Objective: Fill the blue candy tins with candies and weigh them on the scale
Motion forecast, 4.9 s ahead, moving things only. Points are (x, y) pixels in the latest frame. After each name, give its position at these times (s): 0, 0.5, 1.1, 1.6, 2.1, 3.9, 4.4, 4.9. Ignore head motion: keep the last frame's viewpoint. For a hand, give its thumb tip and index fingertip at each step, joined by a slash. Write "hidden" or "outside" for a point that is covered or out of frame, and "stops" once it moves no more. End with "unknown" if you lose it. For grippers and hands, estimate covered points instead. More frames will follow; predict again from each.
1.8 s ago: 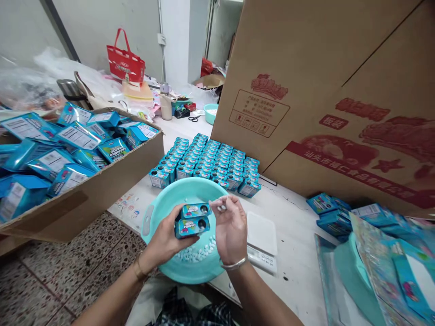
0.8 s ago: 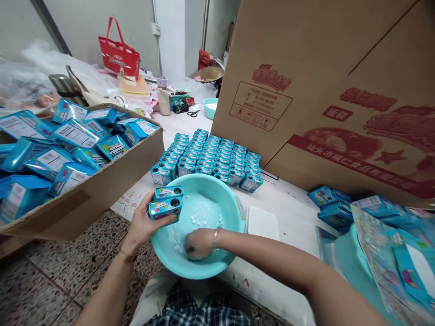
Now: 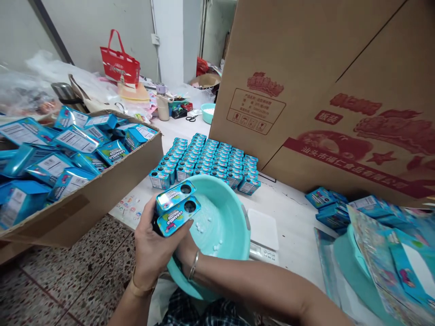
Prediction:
blue candy tin: (175, 197) (179, 204) (199, 209) (200, 209) (209, 224) (270, 220) stops
blue candy tin: (179, 216) (177, 219) (196, 224) (200, 225) (205, 241) hidden hidden (164, 215)
handful of small white candies: hidden (215, 221) (216, 205) hidden hidden hidden hidden hidden
left hand: (189, 219)/(164, 195) (184, 224)/(172, 201) (202, 233)/(192, 204) (209, 235)/(199, 206) (214, 255)/(207, 210) unknown
right hand: (166, 223)/(161, 224) (215, 207)/(216, 208) (222, 193)/(219, 191) (230, 193)/(225, 190) (229, 239)/(226, 210) (236, 277)/(237, 267) (265, 251)/(264, 256) (186, 220)/(187, 212)

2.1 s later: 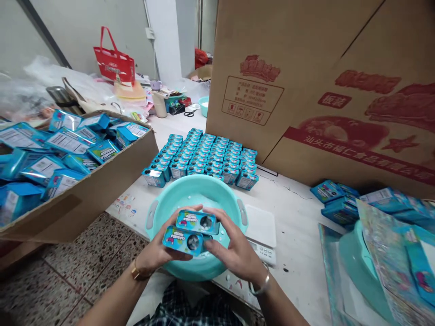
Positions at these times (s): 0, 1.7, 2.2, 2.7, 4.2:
blue candy tin: (198, 222) (266, 216) (266, 216) (266, 216) (243, 225)
blue candy tin: (185, 241) hidden hidden (145, 214) (159, 211)
right hand: (207, 240)/(206, 209) (227, 274)/(229, 264) (255, 250)/(254, 254) (175, 218)/(178, 209) (249, 234)/(236, 224)

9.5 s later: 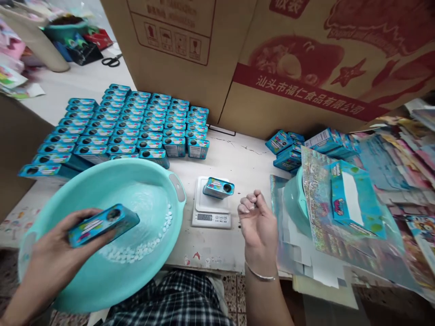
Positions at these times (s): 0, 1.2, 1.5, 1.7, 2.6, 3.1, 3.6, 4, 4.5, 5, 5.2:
blue candy tin: (218, 188) (241, 196) (240, 191) (233, 189) (220, 191) (220, 191) (220, 191) (220, 191) (220, 191) (222, 191) (222, 188)
blue candy tin: (103, 226) hidden hidden hidden hidden hidden (116, 218) stops
handful of small white candies: hidden (249, 190) (248, 192) (245, 194) (274, 219) (274, 205) (281, 205) (287, 206) hidden hidden hidden
left hand: (116, 223)/(102, 213) (231, 194)/(240, 190) (229, 192)/(237, 185) (227, 191)/(234, 184) (210, 187)/(208, 155) (202, 193)/(202, 166) (212, 202)/(214, 176) (209, 199)/(211, 173) (218, 199)/(219, 174) (221, 200)/(226, 180) (218, 192)/(219, 184)
right hand: (256, 194)/(256, 194) (261, 183)/(257, 184) (255, 181)/(253, 182) (253, 181)/(253, 182) (274, 209)/(277, 205) (275, 194)/(271, 191) (233, 191)/(230, 185) (285, 186)/(283, 188) (268, 200)/(263, 195) (262, 191)/(257, 181) (272, 201)/(264, 195)

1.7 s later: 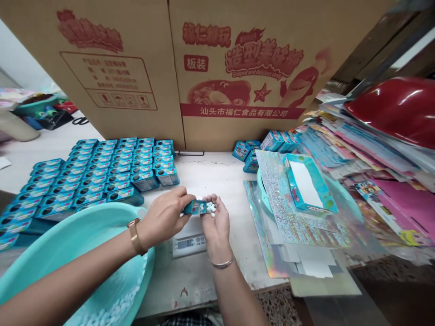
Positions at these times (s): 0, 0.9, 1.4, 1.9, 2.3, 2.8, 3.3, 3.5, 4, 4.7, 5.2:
blue candy tin: (195, 207) (190, 213) (190, 213) (190, 213) (190, 213) (190, 213) (190, 212) (190, 209) (157, 197) (169, 195) (166, 187)
handful of small white candies: (211, 208) (245, 226) (235, 212) (238, 211) (240, 210) hidden hidden hidden hidden hidden hidden
left hand: (188, 212)/(194, 203) (161, 214)/(157, 185) (161, 221)/(160, 195) (177, 227)/(176, 201) (173, 224)/(173, 198) (181, 222)/(181, 197) (189, 222)/(191, 201) (186, 214)/(186, 207) (168, 184)/(163, 186) (84, 260)/(93, 223) (56, 306)/(66, 285)
right hand: (216, 195)/(215, 196) (242, 216)/(245, 210) (233, 202)/(231, 199) (194, 210)/(193, 204) (233, 193)/(235, 195) (227, 209)/(226, 205) (217, 203)/(216, 194) (230, 209)/(228, 205) (230, 216)/(227, 214) (210, 215)/(209, 211) (173, 190)/(176, 178)

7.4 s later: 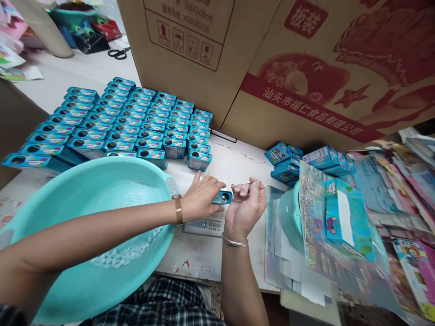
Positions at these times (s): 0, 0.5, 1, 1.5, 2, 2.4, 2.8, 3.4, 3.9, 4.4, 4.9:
turquoise plastic basin: (85, 239) (85, 239) (85, 239) (85, 239) (111, 231) (107, 232) (92, 236) (96, 234) stops
handful of small white candies: hidden hidden hidden hidden hidden hidden (77, 262) (257, 206) (257, 187) (281, 201) (251, 191)
left hand: (222, 206)/(226, 189) (168, 199)/(168, 171) (209, 209)/(213, 184) (88, 187)/(78, 160) (65, 186)/(70, 172) (64, 185)/(67, 173) (67, 184)/(58, 165) (217, 208)/(222, 183) (221, 207)/(227, 188) (212, 201)/(217, 172) (211, 207)/(217, 180)
right hand: (258, 180)/(251, 181) (293, 215)/(293, 216) (253, 196)/(257, 186) (148, 226)/(146, 211) (107, 285)/(115, 272) (71, 295)/(94, 280) (66, 261)/(68, 259) (274, 200)/(272, 200) (260, 186)/(258, 184) (282, 202)/(281, 200) (253, 194)/(247, 191)

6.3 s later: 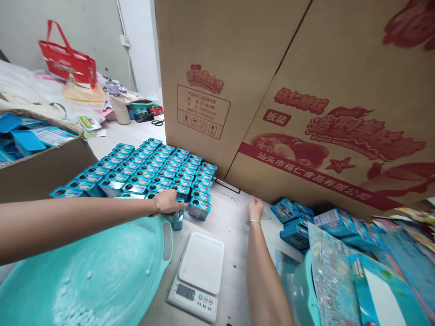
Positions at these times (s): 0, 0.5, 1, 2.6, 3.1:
blue candy tin: (177, 216) (178, 213) (163, 209) hidden hidden
turquoise plastic basin: (82, 276) (82, 276) (82, 276) outside outside
handful of small white candies: (249, 247) (245, 266) (234, 297) hidden hidden
left hand: (186, 205)/(174, 208) (174, 215)/(178, 210) (163, 199)/(163, 184) outside outside
right hand: (252, 193)/(250, 198) (250, 251)/(249, 260) (241, 289)/(240, 285) (82, 303)/(84, 311) unknown

